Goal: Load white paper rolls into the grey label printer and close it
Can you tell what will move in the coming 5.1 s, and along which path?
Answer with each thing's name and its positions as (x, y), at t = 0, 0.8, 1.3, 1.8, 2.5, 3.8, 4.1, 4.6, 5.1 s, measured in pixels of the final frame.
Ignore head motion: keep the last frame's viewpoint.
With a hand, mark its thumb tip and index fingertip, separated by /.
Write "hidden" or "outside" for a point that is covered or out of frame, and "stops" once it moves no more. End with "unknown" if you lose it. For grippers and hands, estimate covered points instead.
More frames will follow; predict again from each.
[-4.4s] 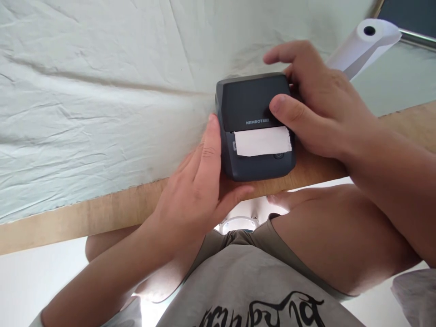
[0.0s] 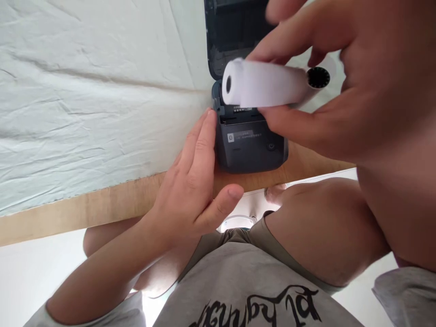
grey label printer: (251, 123) (244, 118) (246, 113) (247, 117) (249, 121) stops
white paper roll with narrow core: hidden (246, 116) (249, 122) (253, 135) stops
left hand: (242, 198)/(227, 101) (247, 200)/(229, 110) (255, 219)/(262, 146) (250, 213)/(278, 151) (242, 196)/(262, 120) (261, 178)/(235, 96) (260, 170)/(235, 104) (268, 172)/(225, 89) (266, 166)/(215, 106)

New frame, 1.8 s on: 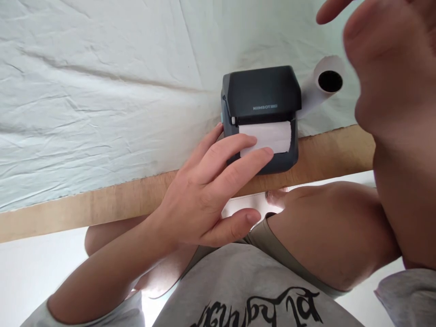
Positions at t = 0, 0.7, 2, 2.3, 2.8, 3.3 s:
left hand: (260, 215)/(292, 153) (254, 198)/(278, 122) (269, 180)/(247, 97) (268, 172)/(246, 105) (276, 174)/(237, 89) (273, 168)/(224, 106)

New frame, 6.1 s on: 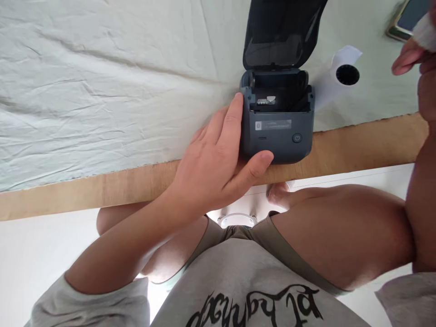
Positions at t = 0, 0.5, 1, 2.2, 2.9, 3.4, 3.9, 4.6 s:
white paper roll with wide black core: (337, 82) (337, 82) (337, 82) (336, 79) (331, 71) (320, 63) (309, 54) (288, 70)
left hand: (279, 154)/(248, 98) (279, 156)/(246, 95) (282, 156)/(241, 96) (281, 158)/(240, 97) (276, 156)/(245, 99) (277, 158)/(253, 88) (275, 158)/(251, 87) (271, 161)/(253, 87)

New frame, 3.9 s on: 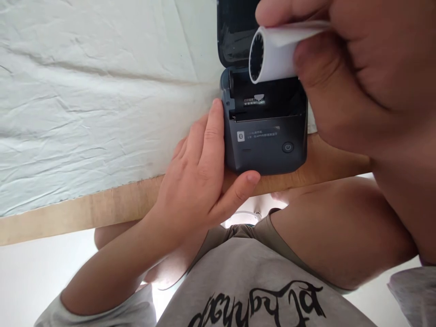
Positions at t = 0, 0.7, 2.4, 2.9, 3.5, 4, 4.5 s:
white paper roll with wide black core: (286, 52) (263, 75) (269, 134) stops
left hand: (262, 175)/(230, 90) (259, 177)/(232, 91) (258, 179)/(261, 141) (261, 179)/(246, 109) (264, 178)/(239, 87) (268, 177)/(228, 80) (261, 175)/(229, 95)
right hand: (282, 42)/(251, 31) (260, 75)/(262, 75) (281, 39)/(258, 21) (260, 97)/(241, 64) (289, 82)/(280, 50) (291, 83)/(276, 54) (304, 76)/(273, 37)

